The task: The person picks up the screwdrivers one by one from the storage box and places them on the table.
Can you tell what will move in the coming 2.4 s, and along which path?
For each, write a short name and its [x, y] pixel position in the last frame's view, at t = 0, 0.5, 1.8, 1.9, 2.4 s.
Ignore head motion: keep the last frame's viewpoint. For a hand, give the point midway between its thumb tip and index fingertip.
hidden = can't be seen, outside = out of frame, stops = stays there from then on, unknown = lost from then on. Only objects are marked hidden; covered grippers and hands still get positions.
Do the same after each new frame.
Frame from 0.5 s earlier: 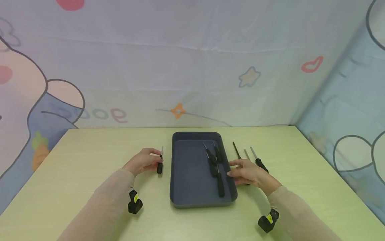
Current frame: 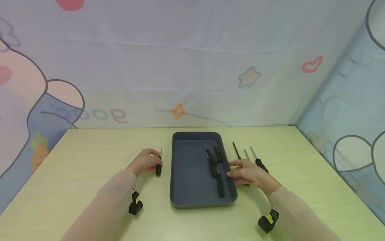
left hand: [162, 157] [162, 158] [161, 149] [162, 148] unknown

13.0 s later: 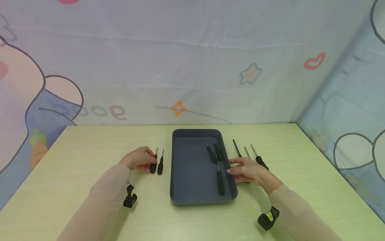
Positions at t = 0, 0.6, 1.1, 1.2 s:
left hand: [157, 157] [157, 147] [163, 137] unknown

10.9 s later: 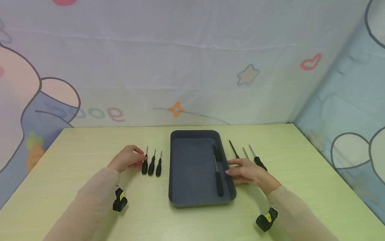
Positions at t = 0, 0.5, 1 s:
left hand: [147, 155] [152, 148] [161, 144]

